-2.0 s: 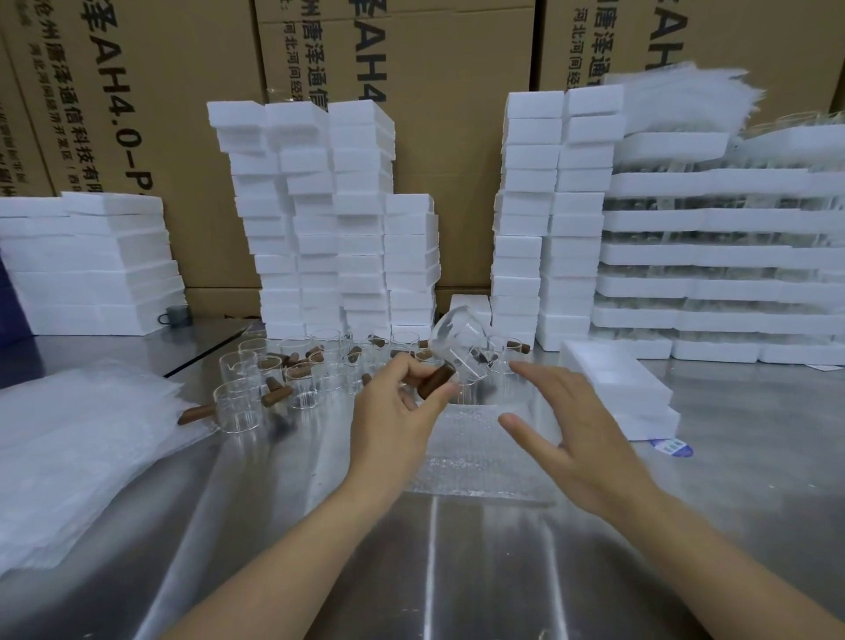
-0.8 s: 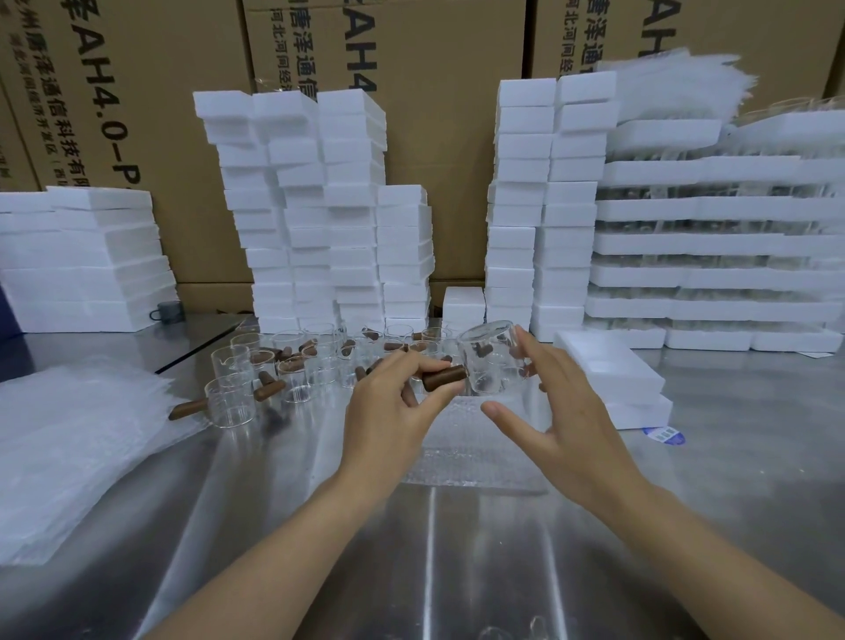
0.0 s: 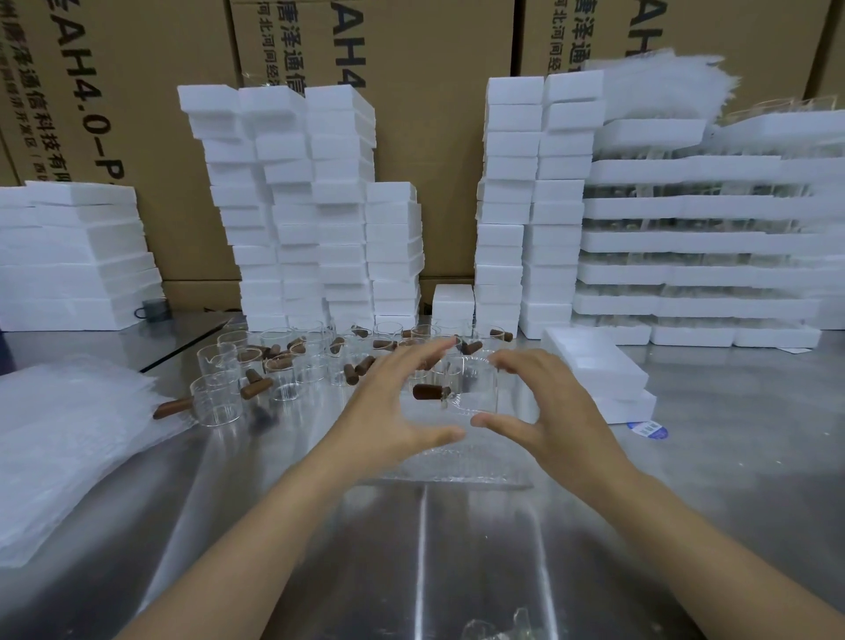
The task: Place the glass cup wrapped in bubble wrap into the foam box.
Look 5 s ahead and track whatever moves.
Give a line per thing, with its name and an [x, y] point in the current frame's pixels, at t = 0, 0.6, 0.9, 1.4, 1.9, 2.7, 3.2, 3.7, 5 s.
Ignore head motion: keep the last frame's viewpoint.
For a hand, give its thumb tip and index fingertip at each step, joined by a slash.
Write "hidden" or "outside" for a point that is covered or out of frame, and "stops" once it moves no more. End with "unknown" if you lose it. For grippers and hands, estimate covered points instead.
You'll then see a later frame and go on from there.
glass cup with wooden handle: [471, 381] [470, 381] [465, 380] [463, 378] [454, 379] [447, 377] [395, 345] [389, 349] [518, 359]
bubble wrap bag: [446, 453] [446, 453] [446, 453] [446, 453] [446, 453] [446, 453] [446, 453] [446, 453] [439, 436]
white foam box base: [594, 360] [594, 360] [594, 360] [594, 360] [594, 360] [594, 360] [555, 337] [582, 361] [593, 367]
left hand: [464, 431]/[456, 343] [466, 419]/[457, 339] [460, 399]/[455, 340] [458, 414]/[453, 340] [431, 350]/[441, 366] [445, 375]/[440, 384] [397, 342]/[407, 367] [385, 339]/[398, 366] [475, 443]/[466, 427]
right hand: [474, 417]/[487, 360] [471, 421]/[479, 363] [469, 421]/[479, 349] [477, 413]/[484, 390] [494, 393]/[485, 376] [538, 371]/[549, 338] [564, 379]/[568, 365] [555, 388]/[560, 367] [533, 379]/[526, 392]

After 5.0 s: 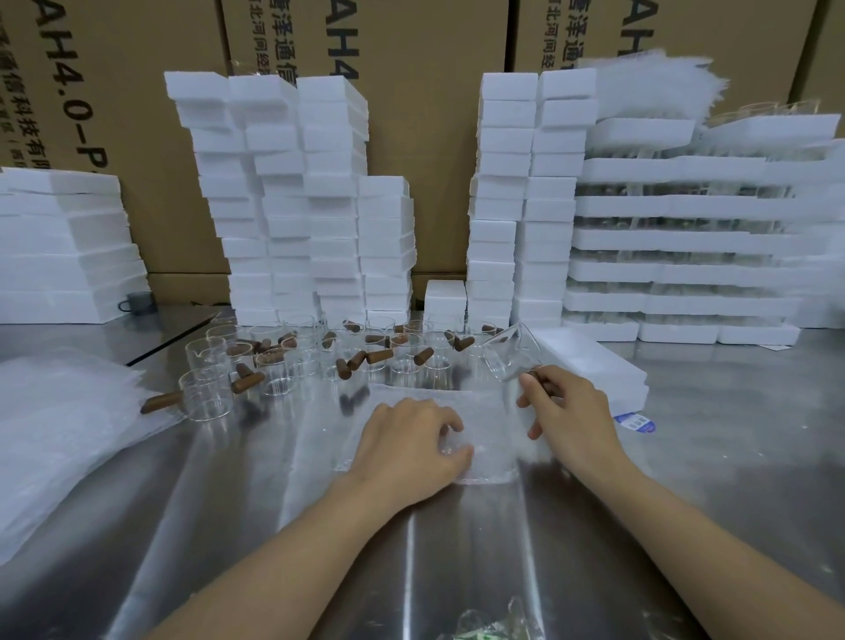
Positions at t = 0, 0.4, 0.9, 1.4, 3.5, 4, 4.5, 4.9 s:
glass cup with wooden handle: [511, 354] [505, 356] [468, 379] [467, 398] [451, 390] [460, 381] [459, 382] [424, 364]
bubble wrap bag: [436, 429] [400, 431] [394, 412] [422, 393] [489, 430] [498, 419] [501, 423] [456, 366]
left hand: [468, 437]/[459, 421] [462, 439]/[450, 441] [415, 369]/[423, 380] [498, 415]/[493, 411] [458, 379]/[457, 343] [470, 382]/[461, 362] [477, 382]/[451, 344] [402, 337]/[413, 335]
right hand: [526, 374]/[519, 386] [522, 377]/[515, 389] [488, 398]/[484, 415] [495, 418]/[499, 437] unknown

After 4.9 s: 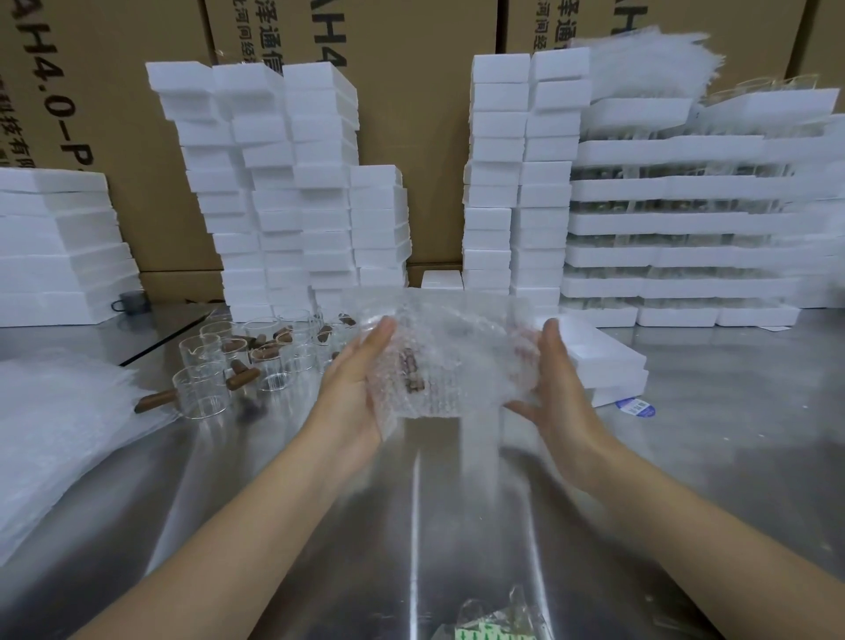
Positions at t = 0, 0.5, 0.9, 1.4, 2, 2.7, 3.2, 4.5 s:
glass cup with wooden handle: [420, 354] [444, 381] [434, 379] [441, 389] [428, 384] [433, 391] [416, 374] [407, 371]
bubble wrap bag: [452, 355] [471, 374] [454, 372] [451, 395] [436, 389] [433, 398] [420, 377] [411, 371]
white foam box base: [594, 351] [594, 351] [594, 351] [594, 351] [594, 351] [594, 351] [594, 351] [442, 426]
left hand: [396, 327]/[409, 325] [454, 368]/[452, 358] [444, 364]/[447, 363] [450, 369]/[474, 383] [446, 355]/[457, 373] [453, 364]/[475, 391] [434, 359]/[425, 352] [443, 398]/[410, 342]
right hand: [542, 320]/[506, 324] [488, 374]/[485, 355] [505, 343]/[479, 345] [482, 401]/[481, 376] [455, 388]/[473, 343] [460, 436]/[453, 422] [501, 374]/[488, 342] [498, 443]/[486, 430]

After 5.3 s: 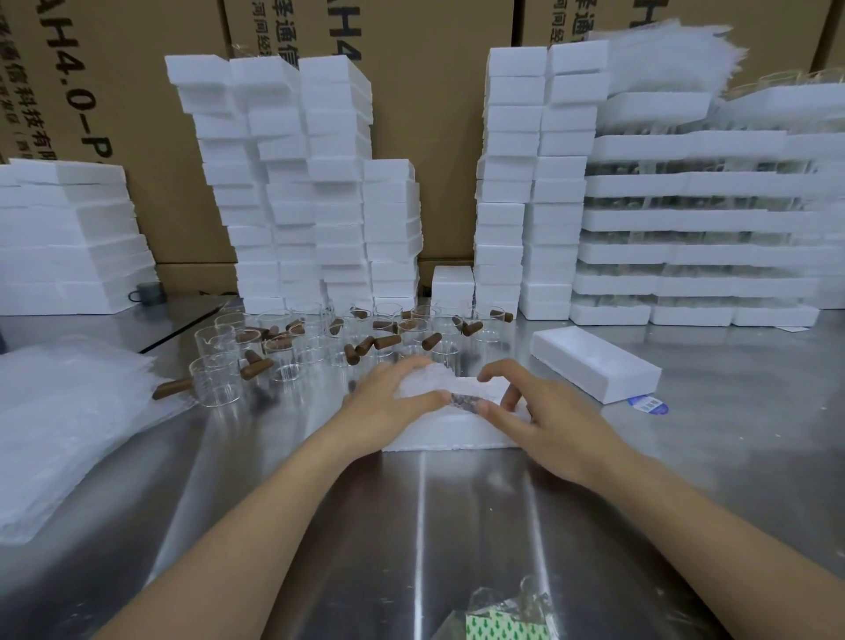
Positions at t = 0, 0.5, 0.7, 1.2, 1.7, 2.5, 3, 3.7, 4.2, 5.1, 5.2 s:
glass cup with wooden handle: [426, 389] [427, 390] [426, 390] [433, 388] [439, 382] [451, 391] hidden hidden hidden hidden hidden
bubble wrap bag: [430, 388] [431, 390] [431, 390] [437, 388] [443, 382] [453, 391] hidden hidden hidden hidden hidden
white foam box lid: [595, 362] [595, 362] [595, 362] [587, 357] [576, 353] [487, 340] [476, 360] [466, 371] stops
left hand: [452, 384]/[437, 356] [435, 367]/[442, 361] [436, 365]/[438, 357] [420, 364]/[424, 356] [426, 358]/[430, 358] [373, 313]/[411, 316] [443, 357]/[413, 304] [432, 363]/[417, 329] [432, 372]/[415, 327] [431, 411]/[418, 340] [432, 411]/[417, 339]
right hand: [481, 401]/[481, 381] [479, 399]/[485, 387] [478, 396]/[487, 378] [579, 383]/[589, 362] [578, 370]/[580, 347] [566, 308]/[546, 345] [541, 334]/[519, 359] [534, 347]/[520, 355] [525, 356]/[517, 361] [501, 400]/[509, 342] [499, 402]/[507, 342]

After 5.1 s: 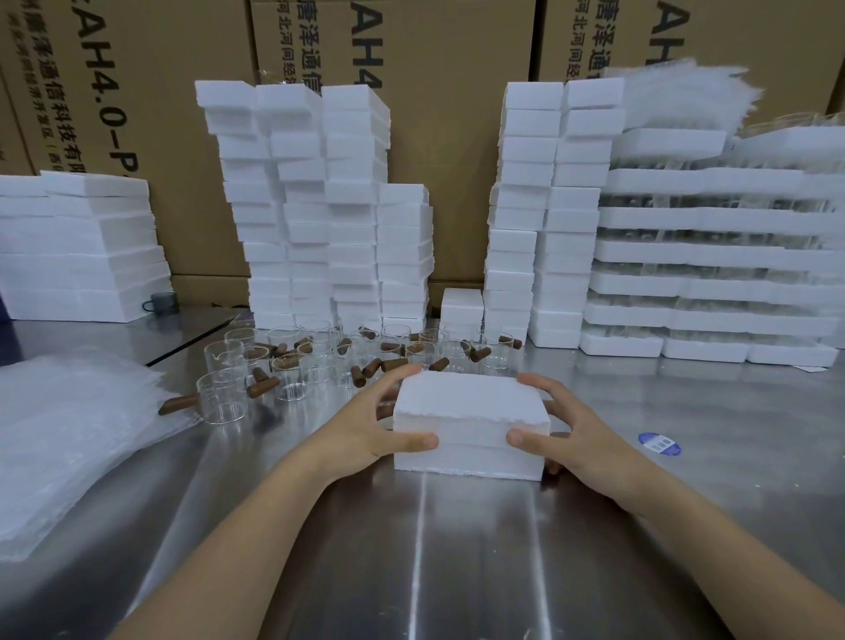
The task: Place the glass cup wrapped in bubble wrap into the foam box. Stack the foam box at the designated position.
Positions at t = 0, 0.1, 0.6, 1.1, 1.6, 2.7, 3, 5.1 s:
white foam box base: [469, 457] [469, 457] [470, 455] [470, 454] [469, 454] [482, 360] [483, 364] [461, 282]
white foam box lid: [471, 408] [472, 407] [473, 406] [472, 406] [472, 404] [483, 419] [483, 418] [460, 255]
left hand: [436, 442]/[425, 367] [437, 441]/[425, 366] [440, 442]/[425, 368] [428, 448]/[422, 369] [414, 456]/[424, 370] [413, 359]/[425, 412] [417, 360]/[425, 423] [446, 249]/[446, 267]
right hand: [508, 435]/[518, 374] [506, 437]/[516, 374] [508, 436]/[518, 372] [510, 460]/[515, 376] [512, 460]/[514, 377] [550, 370]/[513, 412] [549, 372]/[519, 428] [514, 404]/[507, 365]

